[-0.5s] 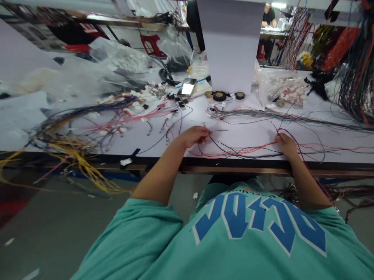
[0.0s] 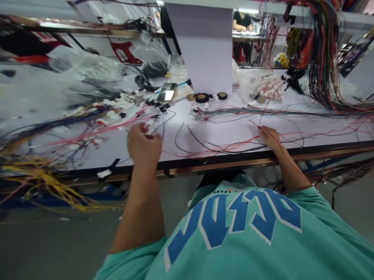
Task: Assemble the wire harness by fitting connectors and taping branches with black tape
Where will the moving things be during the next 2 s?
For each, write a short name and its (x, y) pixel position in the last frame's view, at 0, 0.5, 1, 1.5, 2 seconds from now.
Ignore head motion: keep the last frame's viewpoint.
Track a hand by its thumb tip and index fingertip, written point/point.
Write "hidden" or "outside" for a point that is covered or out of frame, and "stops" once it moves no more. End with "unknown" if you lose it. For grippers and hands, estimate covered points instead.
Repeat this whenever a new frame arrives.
red and purple wire strand: (268, 131) (264, 131) (256, 126) (253, 122) (253, 125)
left hand: (166, 137)/(161, 127) (254, 115)/(256, 124) (209, 117)/(212, 123) (209, 133)/(214, 137) (236, 126)/(235, 128)
right hand: (259, 130)/(256, 132) (262, 133)/(258, 134) (266, 127)/(264, 127) (262, 121)/(262, 124) (261, 123)/(261, 126)

